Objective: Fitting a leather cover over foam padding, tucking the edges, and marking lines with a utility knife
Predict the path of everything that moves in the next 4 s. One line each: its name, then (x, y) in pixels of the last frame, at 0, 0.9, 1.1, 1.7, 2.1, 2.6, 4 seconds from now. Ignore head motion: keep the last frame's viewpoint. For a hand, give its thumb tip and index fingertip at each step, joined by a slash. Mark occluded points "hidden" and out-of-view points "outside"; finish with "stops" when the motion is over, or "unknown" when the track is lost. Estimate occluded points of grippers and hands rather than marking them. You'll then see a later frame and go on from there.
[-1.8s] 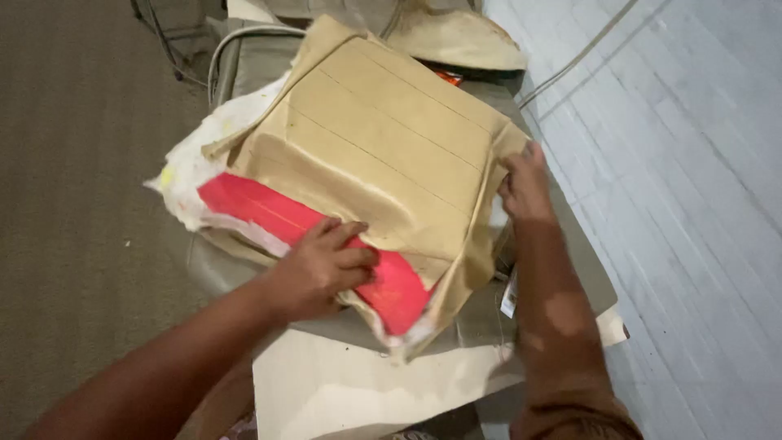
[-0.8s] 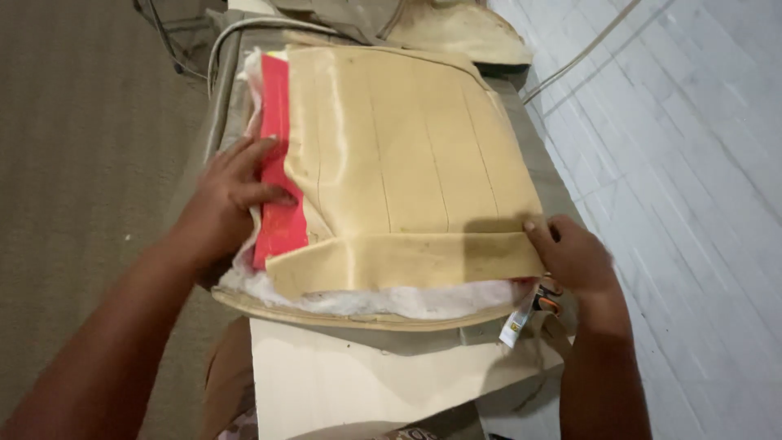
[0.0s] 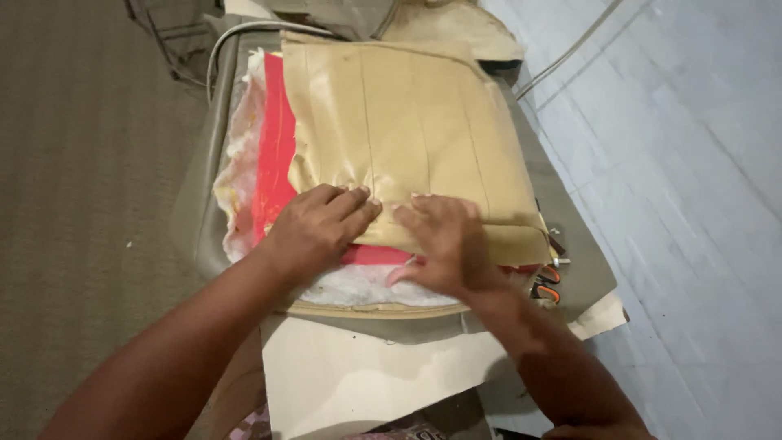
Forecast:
foam cushion with tan leather cover: (386, 169) (389, 167) (385, 160) (384, 163) (383, 164) (375, 167) (372, 178)
left hand: (372, 219)/(377, 208) (413, 236)/(401, 196) (393, 269)/(418, 203) (379, 246)/(379, 196) (249, 147)/(225, 135) (236, 153)/(236, 151) (390, 263)/(371, 264)
right hand: (389, 273)/(401, 200) (427, 262)/(456, 197) (432, 249)/(456, 199) (382, 244)/(411, 186) (408, 259)/(437, 184) (382, 278)/(398, 199) (413, 303)/(416, 306)

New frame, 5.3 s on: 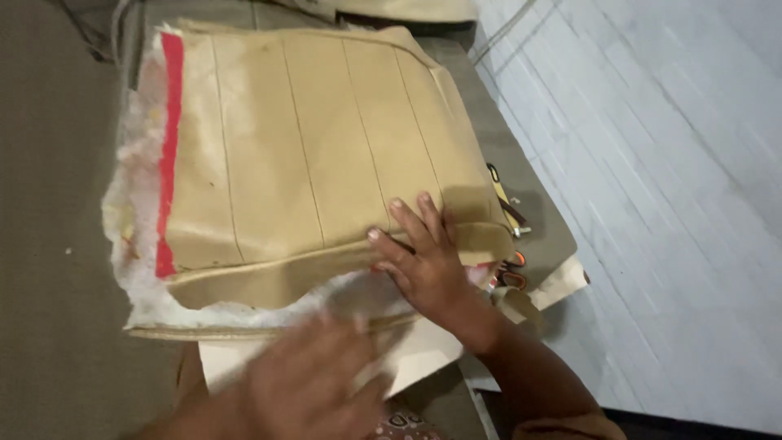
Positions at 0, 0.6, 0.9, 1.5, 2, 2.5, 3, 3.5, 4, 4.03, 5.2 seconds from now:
foam cushion with tan leather cover: (318, 174) (319, 166) (318, 165) (313, 152) (310, 158) (312, 161) (305, 159) (304, 159) (308, 163) (309, 163) (302, 158)
left hand: (381, 378)/(381, 365) (346, 299)/(351, 257) (340, 271)/(328, 264) (381, 239)/(387, 223) (378, 234)/(374, 228) (379, 241)/(376, 226) (307, 262)/(307, 246) (305, 281)/(301, 272) (304, 291)/(289, 280) (301, 291)/(284, 285) (323, 297)/(304, 229)
right hand: (382, 261)/(374, 238) (408, 270)/(405, 274) (391, 253)/(406, 239) (407, 261)/(425, 245) (450, 241)/(450, 238) (374, 232)/(370, 203) (344, 245)/(344, 203) (310, 283)/(304, 222) (295, 291)/(290, 235) (296, 289)/(291, 236) (306, 256)/(313, 223)

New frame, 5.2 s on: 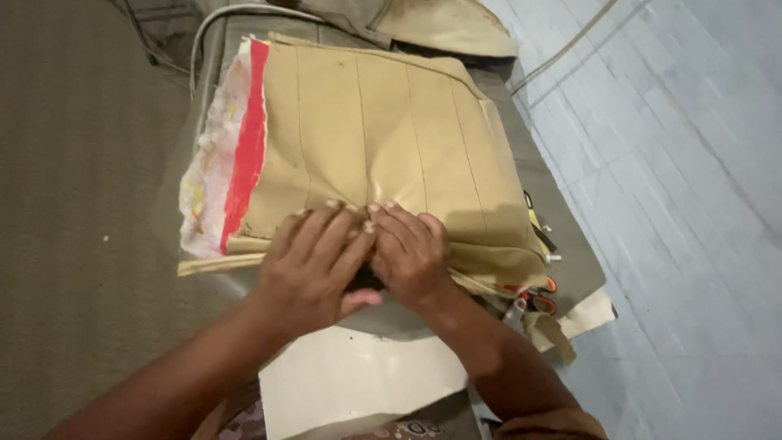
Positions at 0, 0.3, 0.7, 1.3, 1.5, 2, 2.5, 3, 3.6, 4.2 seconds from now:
foam cushion with tan leather cover: (367, 161) (370, 162) (369, 155) (371, 148) (377, 137) (368, 147) (358, 154) (370, 167) (367, 161) (332, 147)
left hand: (375, 292)/(363, 227) (374, 260)/(361, 222) (426, 281)/(420, 222) (427, 242)/(407, 230) (444, 242)/(454, 227) (422, 229)/(418, 213) (326, 205)/(311, 183) (290, 108)/(241, 81) (337, 236)/(310, 210) (420, 296)/(414, 300)
right hand: (357, 253)/(365, 224) (382, 283)/(409, 230) (414, 253)/(424, 223) (447, 268)/(466, 241) (443, 266)/(466, 242) (429, 248)/(449, 212) (487, 178)/(481, 153) (490, 187)/(523, 174) (470, 164)/(475, 137) (410, 134)/(420, 84)

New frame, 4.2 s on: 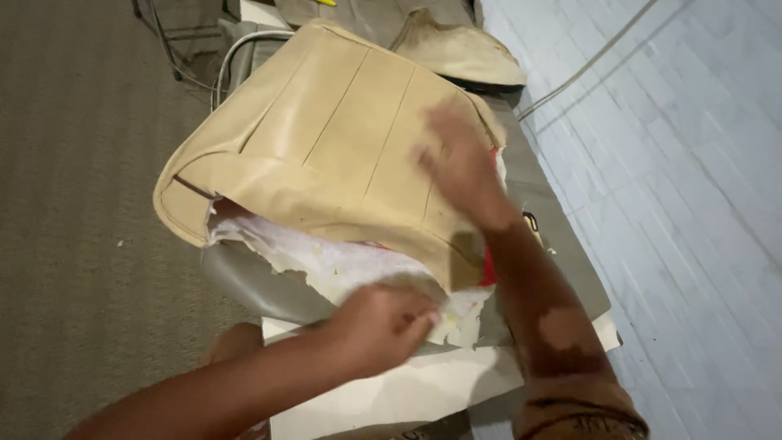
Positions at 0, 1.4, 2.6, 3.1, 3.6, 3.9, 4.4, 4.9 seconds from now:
foam cushion with tan leather cover: (349, 169) (358, 156) (359, 153) (368, 153) (368, 160) (370, 160) (363, 167) (361, 167)
left hand: (429, 313)/(423, 316) (382, 288)/(395, 234) (423, 229)/(407, 228) (406, 258)/(401, 220) (354, 241)/(364, 221) (348, 304)/(340, 247) (293, 295)/(291, 286) (302, 273)/(298, 266)
right hand: (422, 158)/(433, 112) (408, 249)/(411, 247) (440, 243)/(438, 224) (429, 238)/(435, 226) (368, 255)/(387, 212) (368, 243)/(374, 210) (311, 243)/(312, 196) (309, 239)/(311, 200)

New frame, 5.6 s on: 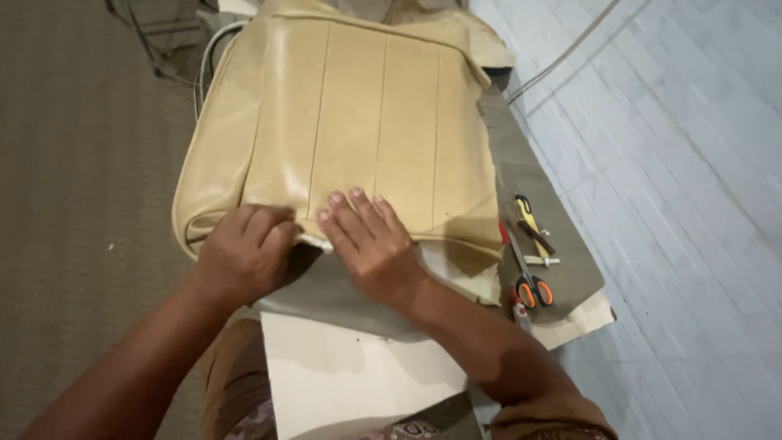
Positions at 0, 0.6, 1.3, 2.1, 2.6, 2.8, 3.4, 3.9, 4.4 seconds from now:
foam cushion with tan leather cover: (347, 142) (351, 148) (355, 152) (327, 174) (327, 156) (343, 164) (354, 165) stops
needle with thread: hidden hidden hidden hidden hidden hidden (520, 209) (520, 209) (538, 227)
left hand: (300, 236)/(296, 226) (320, 230)/(317, 215) (399, 213)/(390, 212) (263, 258)/(191, 217) (302, 174)/(220, 134) (254, 130)/(256, 79) (399, 252)/(421, 220) (404, 253)/(405, 243) (403, 237)/(404, 229)
right hand: (328, 238)/(320, 220) (413, 237)/(403, 218) (448, 235)/(444, 214) (478, 182)/(488, 162) (463, 167)/(458, 166) (462, 233)/(478, 226) (397, 312)/(401, 293) (422, 257)/(446, 205) (546, 229)/(543, 223)

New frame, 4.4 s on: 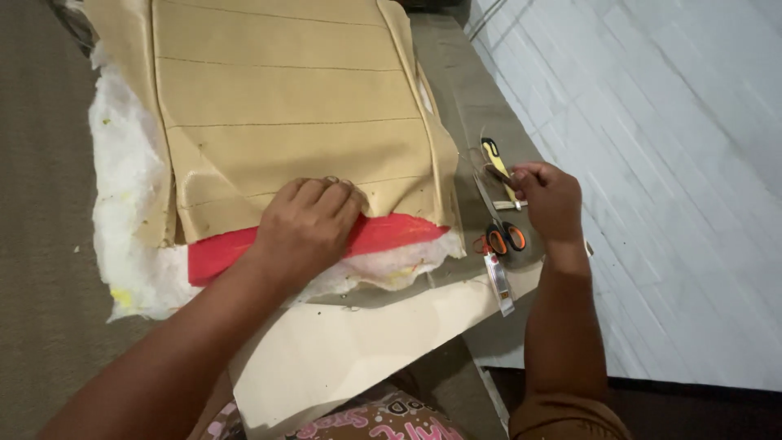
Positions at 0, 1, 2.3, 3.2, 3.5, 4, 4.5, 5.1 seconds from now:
needle with thread: (503, 175) (454, 195) (431, 203) (411, 194) (399, 225) (400, 198) (413, 202) (414, 195)
left hand: (351, 206)/(353, 197) (429, 217)/(427, 191) (240, 133)/(258, 148) (395, 201)/(405, 202) (329, 184)/(342, 182) (397, 197)/(402, 194) (359, 223)/(354, 215) (397, 211)/(404, 222)
right hand: (515, 175)/(511, 170) (459, 199)/(456, 197) (456, 208)/(444, 204) (410, 249)/(392, 209) (439, 230)/(427, 222) (407, 217)/(407, 205) (425, 209)/(419, 200) (436, 208)/(423, 200)

